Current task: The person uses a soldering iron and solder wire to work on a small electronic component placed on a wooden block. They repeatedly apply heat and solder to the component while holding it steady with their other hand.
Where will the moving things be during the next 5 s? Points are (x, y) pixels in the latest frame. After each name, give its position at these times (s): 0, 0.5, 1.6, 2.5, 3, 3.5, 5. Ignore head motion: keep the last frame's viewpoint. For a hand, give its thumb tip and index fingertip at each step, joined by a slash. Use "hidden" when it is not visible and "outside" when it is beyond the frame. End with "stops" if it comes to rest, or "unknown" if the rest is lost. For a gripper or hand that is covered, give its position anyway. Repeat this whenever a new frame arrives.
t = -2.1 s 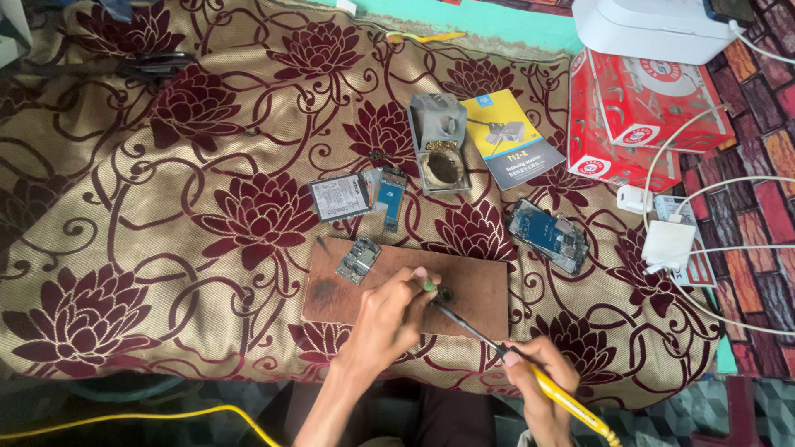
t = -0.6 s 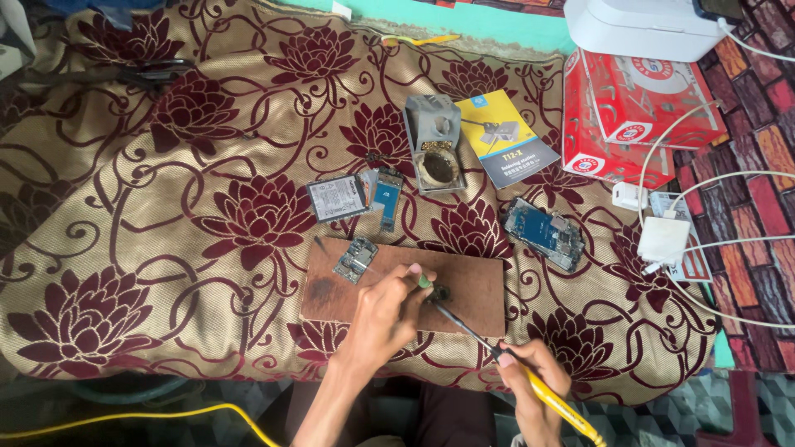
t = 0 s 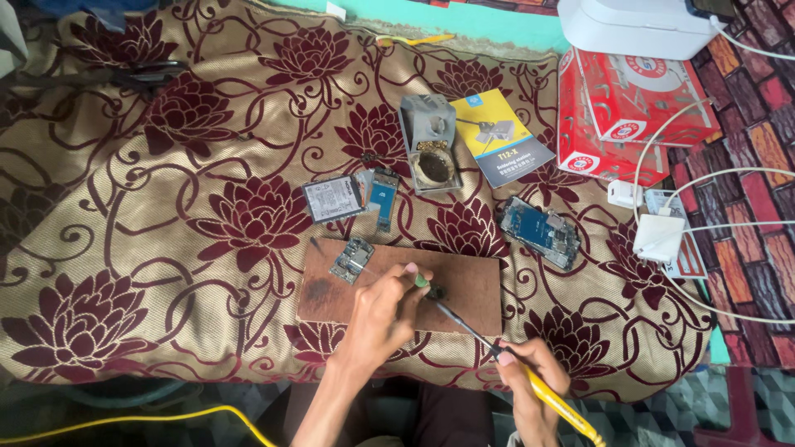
yellow soldering iron: (528, 374) (525, 366) (539, 318) (539, 307) (540, 303) (539, 301) (539, 287)
small green-handled screwdriver: (421, 282) (422, 282) (427, 283) (428, 281) (424, 275) (416, 266) (414, 262)
left hand: (421, 286)/(412, 273) (421, 288)/(412, 273) (425, 287)/(422, 276) (421, 288)/(422, 278) (423, 284)/(420, 270) (421, 278)/(408, 255) (417, 275)/(404, 251)
right hand: (505, 356)/(504, 354) (501, 347)/(501, 348) (511, 309)/(507, 313) (512, 301)/(510, 306) (515, 298)/(510, 303) (515, 295)/(509, 301) (514, 284)/(513, 291)

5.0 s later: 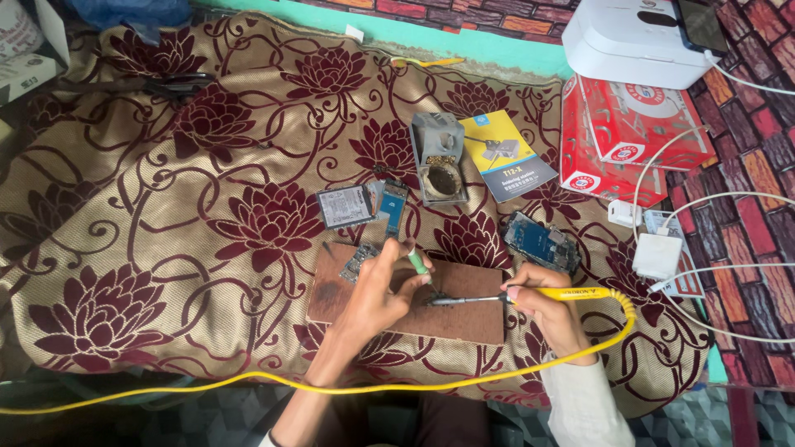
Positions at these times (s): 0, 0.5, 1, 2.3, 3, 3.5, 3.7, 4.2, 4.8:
yellow soldering iron: (539, 294) (538, 292) (538, 289) (538, 288) (536, 286) (512, 371) (493, 389) (481, 398) (470, 397)
right hand: (516, 290)/(514, 298) (514, 289)/(511, 294) (515, 286)/(513, 292) (517, 286)/(515, 288) (514, 286)/(514, 288) (491, 354)/(494, 353) (473, 380)/(477, 379) (469, 380)/(478, 377) (459, 377)/(466, 378)

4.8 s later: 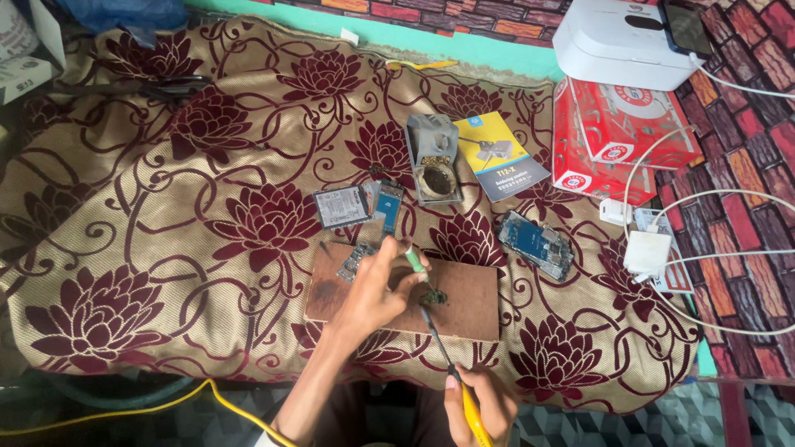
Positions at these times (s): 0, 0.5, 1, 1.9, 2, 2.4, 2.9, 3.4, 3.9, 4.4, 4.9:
yellow soldering iron: (467, 396) (471, 393) (470, 390) (474, 384) (475, 385) (472, 384) (471, 384) (467, 385) (466, 388) (498, 389) (498, 374)
right hand: (456, 377)/(463, 377) (458, 375)/(466, 374) (459, 374)/(467, 374) (464, 367)/(471, 368) (464, 367)/(472, 370) (455, 371)/(462, 377) (454, 370)/(464, 378) (455, 369)/(464, 375) (456, 373)/(466, 379) (475, 368)/(483, 373) (479, 358)/(480, 359)

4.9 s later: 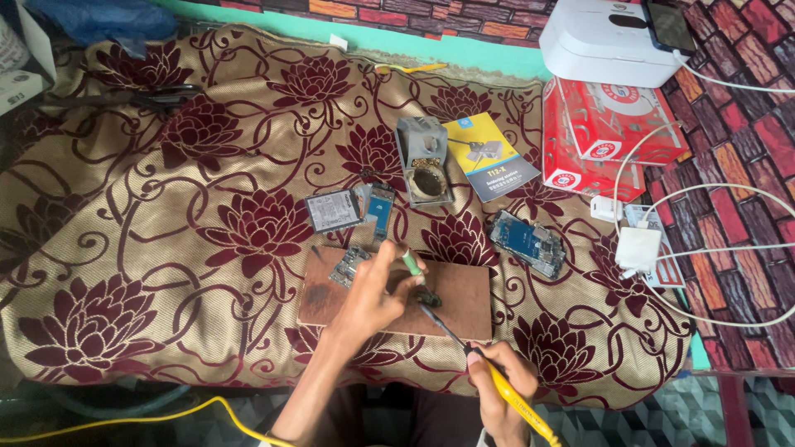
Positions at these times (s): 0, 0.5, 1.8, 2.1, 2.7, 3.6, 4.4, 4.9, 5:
yellow soldering iron: (494, 374) (508, 376) (506, 365) (513, 364) (518, 367) (512, 343) stops
left hand: (411, 281)/(406, 254) (413, 282)/(407, 258) (412, 282)/(404, 258) (407, 284)/(404, 259) (414, 288)/(409, 266) stops
right hand: (475, 358)/(476, 358) (491, 360)/(498, 354) (485, 349)/(486, 348) (492, 348)/(491, 350) (498, 351)/(495, 353) (490, 335)/(496, 345) stops

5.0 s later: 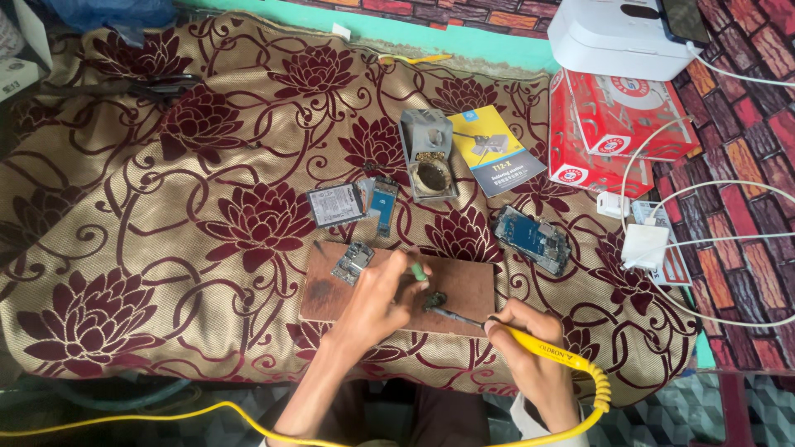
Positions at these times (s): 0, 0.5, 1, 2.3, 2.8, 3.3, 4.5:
yellow soldering iron: (515, 337) (515, 335) (516, 335) (515, 337) (523, 349) (513, 371) (506, 372)
right hand: (490, 328)/(500, 337) (491, 331)/(498, 338) (494, 326)/(501, 337) (491, 326)/(501, 336) (531, 341)/(518, 337) (509, 362)/(502, 359) (499, 353)/(503, 367)

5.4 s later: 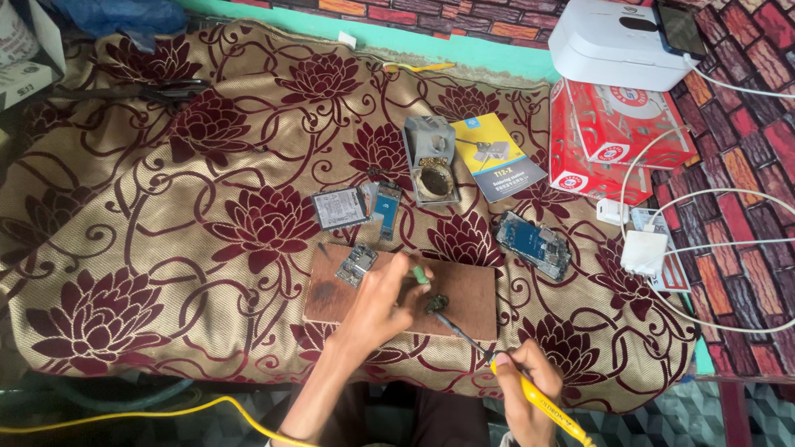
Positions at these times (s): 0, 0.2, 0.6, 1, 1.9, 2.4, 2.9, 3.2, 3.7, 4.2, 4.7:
yellow soldering iron: (509, 375) (510, 373) (508, 355) (509, 353) stops
right hand: (501, 357)/(515, 377) (500, 356)/(514, 378) (493, 339)/(509, 360) (491, 336)/(509, 357) (492, 333)/(510, 353) stops

